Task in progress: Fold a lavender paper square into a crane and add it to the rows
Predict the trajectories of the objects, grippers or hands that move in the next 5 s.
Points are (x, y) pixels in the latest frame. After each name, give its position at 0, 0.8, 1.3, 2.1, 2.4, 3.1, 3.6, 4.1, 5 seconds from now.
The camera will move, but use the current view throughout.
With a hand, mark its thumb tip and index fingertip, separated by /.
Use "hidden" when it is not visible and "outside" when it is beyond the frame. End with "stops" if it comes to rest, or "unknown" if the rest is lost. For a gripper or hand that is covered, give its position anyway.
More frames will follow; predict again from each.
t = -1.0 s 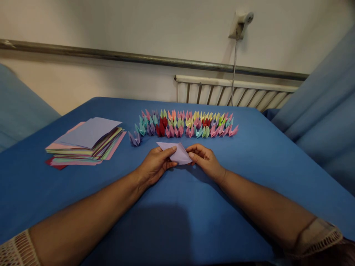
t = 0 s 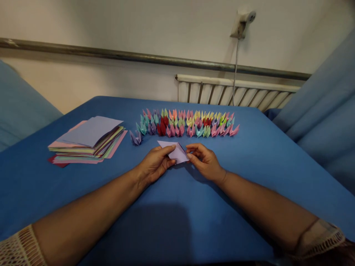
folded lavender origami paper: (177, 152) (178, 152) (180, 153) (180, 159) (181, 162) (181, 161) (182, 161) (183, 160) (186, 156)
left hand: (177, 148)/(178, 147) (177, 148)/(179, 146) (179, 150)/(182, 148) (183, 153)/(184, 155) (185, 157)/(184, 163) (186, 156)/(185, 157) (184, 155)/(185, 156) (184, 158)/(184, 154) (179, 145)/(186, 153)
right hand: (188, 157)/(186, 149) (188, 155)/(186, 150) (188, 153)/(187, 150) (190, 160)/(182, 152) (188, 160)/(184, 156) (191, 153)/(187, 154) (184, 159)/(189, 159) (183, 162)/(190, 160) (190, 149)/(194, 159)

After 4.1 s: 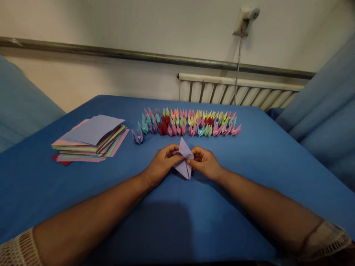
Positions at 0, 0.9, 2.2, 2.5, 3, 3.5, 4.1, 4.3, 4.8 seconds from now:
folded lavender origami paper: (185, 159) (188, 155) (184, 164) (183, 162) (186, 162) (189, 162) (181, 163) (179, 163) (174, 163)
left hand: (186, 157)/(186, 153) (181, 144)/(188, 152) (186, 167)/(185, 160) (179, 163)/(183, 155) (183, 166)/(190, 165) (185, 167)/(192, 164) (176, 164)/(176, 159) (171, 163)/(171, 162) (165, 165)/(167, 164)
right hand: (185, 161)/(192, 159) (192, 148)/(196, 158) (188, 155)/(193, 159) (191, 163)/(194, 166) (200, 162)/(200, 159) (204, 167)/(194, 164) (194, 182)/(188, 164) (194, 182)/(187, 164) (178, 192)/(176, 166)

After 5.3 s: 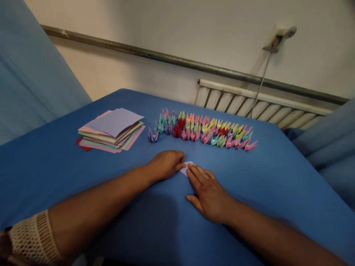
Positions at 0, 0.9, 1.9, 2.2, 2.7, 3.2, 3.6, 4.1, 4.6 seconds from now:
folded lavender origami paper: (186, 168) (193, 169) (192, 168) (192, 168) (192, 168) stops
left hand: (185, 166)/(182, 166) (188, 176)/(193, 171) (189, 172)/(190, 173) (189, 171)/(189, 170) (188, 170)/(188, 170) (190, 167)/(193, 163) (191, 165)/(192, 166) (190, 174)/(194, 171) (192, 172)/(190, 171)
right hand: (187, 198)/(186, 172) (199, 192)/(205, 170) (195, 176)/(196, 175) (195, 171)/(197, 174) (199, 183)/(190, 174) (197, 181)/(189, 173) (197, 181)/(190, 173) (196, 180)/(189, 174) (193, 172)/(190, 170)

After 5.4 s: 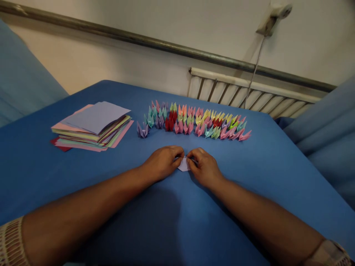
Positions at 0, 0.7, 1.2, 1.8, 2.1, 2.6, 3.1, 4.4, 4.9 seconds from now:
left hand: (181, 159)/(182, 162) (185, 164)/(182, 162) (183, 157)/(183, 159) (177, 168)/(178, 167) (180, 167)/(181, 168) (179, 163)/(179, 165) (177, 171)/(178, 170) (177, 165)/(178, 166) (176, 164)/(174, 168)
right hand: (189, 160)/(187, 159) (186, 164)/(187, 162) (190, 162)/(186, 163) (186, 167)/(185, 167) (186, 168)/(185, 168) (188, 165)/(188, 166) (185, 171)/(184, 171) (183, 171)/(184, 170) (185, 166)/(189, 169)

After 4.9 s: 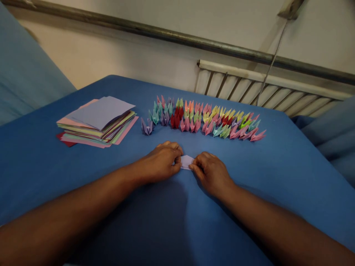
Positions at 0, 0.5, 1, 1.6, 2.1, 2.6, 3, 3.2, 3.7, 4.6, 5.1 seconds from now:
left hand: (181, 164)/(179, 168) (184, 164)/(179, 164) (184, 164)/(179, 161) (175, 171)/(178, 169) (179, 174)/(184, 169) (188, 164)/(187, 168) (186, 163)/(182, 165) (187, 164)/(183, 167) (183, 165)/(179, 168) (178, 168)/(182, 169) (178, 168)/(176, 168)
right hand: (191, 166)/(195, 169) (198, 166)/(199, 169) (195, 166)/(196, 169) (194, 174)/(189, 167) (195, 176)/(191, 173) (191, 167)/(192, 171) (193, 164)/(196, 168) (194, 163)/(197, 167) (196, 168)/(189, 163) (198, 179)/(186, 170) (197, 180)/(184, 169)

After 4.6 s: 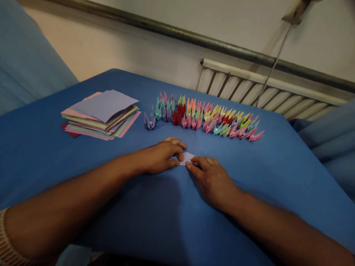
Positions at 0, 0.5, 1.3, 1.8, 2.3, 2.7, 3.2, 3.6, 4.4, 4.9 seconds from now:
folded lavender origami paper: (187, 158) (185, 158) (185, 158) (183, 159) (186, 160) (187, 160) (188, 160) (188, 159) (194, 154) (194, 147)
left hand: (178, 163)/(181, 164) (178, 162)/(176, 163) (184, 157)/(185, 154) (181, 157)/(182, 158) (185, 165)/(187, 164) (185, 161)/(184, 162) (184, 156)/(185, 159) (183, 156)/(185, 157) (192, 154)/(188, 156) (194, 151)/(189, 148)
right hand: (197, 174)/(185, 165) (196, 175)/(184, 164) (192, 174)/(182, 164) (193, 174)/(184, 164) (192, 166)/(186, 163) (192, 162)/(188, 162) (193, 158)/(194, 159) (193, 159)/(192, 159) (194, 156)/(198, 145) (195, 148)/(196, 154)

